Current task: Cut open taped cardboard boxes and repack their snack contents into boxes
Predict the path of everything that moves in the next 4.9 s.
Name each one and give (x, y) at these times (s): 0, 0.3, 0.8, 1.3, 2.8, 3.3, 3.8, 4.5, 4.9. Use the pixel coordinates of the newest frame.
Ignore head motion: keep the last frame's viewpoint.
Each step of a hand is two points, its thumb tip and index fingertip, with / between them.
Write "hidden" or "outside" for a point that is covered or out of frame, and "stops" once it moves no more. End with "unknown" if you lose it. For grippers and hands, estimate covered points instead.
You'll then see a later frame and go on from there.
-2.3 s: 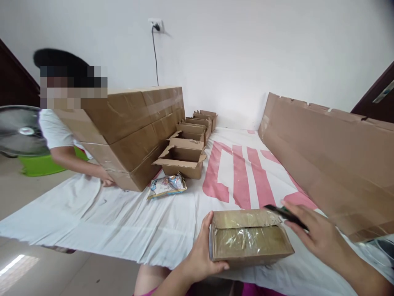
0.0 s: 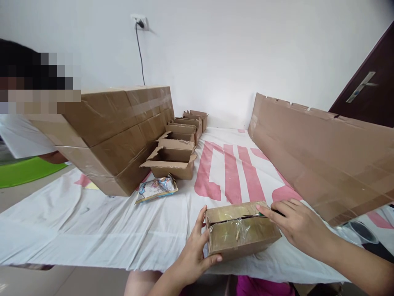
small taped cardboard box: (241, 231) (240, 231) (239, 230) (237, 233) (203, 228) (220, 232) (229, 237) (229, 239) (232, 242)
green utility knife: (277, 213) (258, 213) (287, 201) (295, 209) (285, 239) stops
right hand: (282, 214)/(259, 208) (256, 214)/(238, 209) (262, 211)/(252, 207) (296, 214)/(288, 202) (239, 251)/(243, 220) (256, 228)/(252, 221) (254, 198)/(250, 194) (225, 214)/(225, 220) (239, 221)/(237, 230)

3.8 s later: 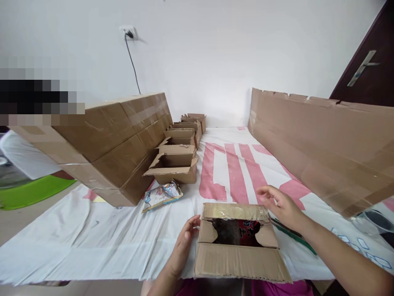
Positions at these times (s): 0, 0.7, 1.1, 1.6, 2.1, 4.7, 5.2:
small taped cardboard box: (238, 239) (238, 242) (241, 244) (241, 244) (244, 244) (242, 230) (239, 224)
left hand: (189, 228)/(198, 214) (212, 216)/(213, 213) (213, 216)/(214, 215) (214, 217)/(215, 216) (215, 217)/(215, 216) (209, 268)/(209, 227) (212, 224)/(210, 217)
right hand: (260, 197)/(255, 193) (231, 216)/(232, 222) (246, 223)/(245, 232) (258, 220)/(260, 228) (271, 209)/(273, 215) unknown

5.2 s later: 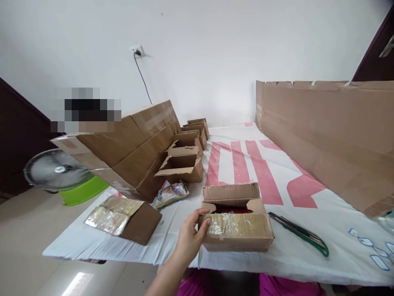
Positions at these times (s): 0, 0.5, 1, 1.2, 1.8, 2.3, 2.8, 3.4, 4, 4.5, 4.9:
left hand: (209, 219)/(209, 213) (209, 219)/(212, 214) (228, 228)/(226, 216) (231, 223)/(230, 222) (213, 206)/(215, 213) (240, 280)/(242, 279) (260, 291)/outside (259, 274)/(266, 275) (287, 279)/(296, 271) (275, 280)/(279, 272) (269, 276)/(277, 276)

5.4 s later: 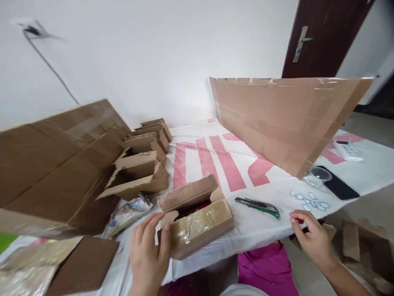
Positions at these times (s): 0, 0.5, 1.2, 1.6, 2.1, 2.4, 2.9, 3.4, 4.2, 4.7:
small taped cardboard box: (196, 218) (195, 222) (201, 219) (201, 218) (200, 219) (199, 220) (162, 219) (159, 213) (147, 220) (147, 220)
red snack packet: (194, 210) (194, 210) (194, 210) (194, 210) (194, 222) (195, 223) (231, 182) (223, 226) (223, 223) (218, 224)
left hand: (169, 231)/(170, 221) (184, 253)/(189, 242) (178, 251)/(170, 219) (180, 255)/(172, 225) (177, 260)/(164, 222) (177, 257)/(165, 223) (134, 252)/(123, 232) (134, 239)/(126, 217) unknown
right hand: (294, 219)/(291, 217) (228, 221)/(223, 216) (235, 205)/(233, 205) (228, 202)/(227, 205) (210, 220)/(206, 208) (212, 214)/(211, 215) (253, 183)/(250, 181) (236, 214)/(229, 204) (238, 216)/(237, 203) (232, 227)/(229, 211)

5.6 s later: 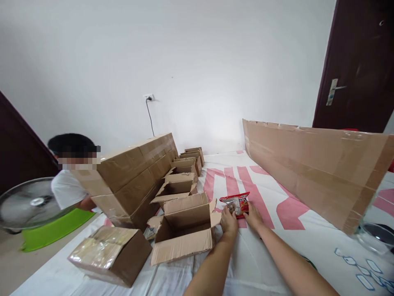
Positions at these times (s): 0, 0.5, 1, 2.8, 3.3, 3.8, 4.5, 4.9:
small taped cardboard box: (185, 229) (185, 229) (185, 229) (187, 219) (186, 218) (185, 217) (172, 218) (173, 213)
red snack packet: (236, 206) (239, 248) (218, 265) (198, 244) (188, 248) (190, 246) (180, 241) (181, 236)
white and blue snack packet: (150, 234) (150, 234) (150, 234) (149, 218) (148, 212) (148, 204) (148, 204) hidden
left hand: (232, 213)/(229, 206) (239, 266)/(238, 261) unknown
right hand: (243, 210)/(245, 202) (256, 235)/(249, 227) (230, 251)/(229, 248) (206, 226)/(209, 228) (201, 231)/(202, 232) (204, 228)/(205, 229) (200, 244)/(196, 239) (202, 244)/(196, 242)

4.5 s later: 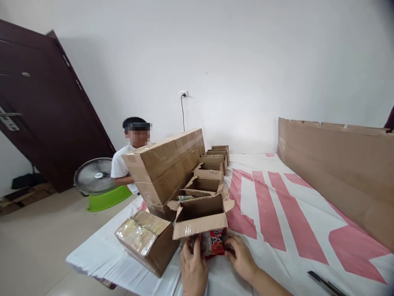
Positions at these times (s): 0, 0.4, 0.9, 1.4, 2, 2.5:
small taped cardboard box: (201, 216) (202, 211) (202, 199) stops
red snack packet: (208, 244) (209, 238) (204, 221) (201, 222) (191, 220) (191, 221)
left hand: (197, 255)/(197, 237) (196, 246)/(197, 226) (194, 229)/(194, 213) (206, 229)/(208, 217) (206, 239)/(199, 219) (125, 230)/(120, 229)
right hand: (229, 253)/(224, 246) (231, 254)/(224, 250) (230, 254)/(225, 252) (230, 254)/(226, 255) stops

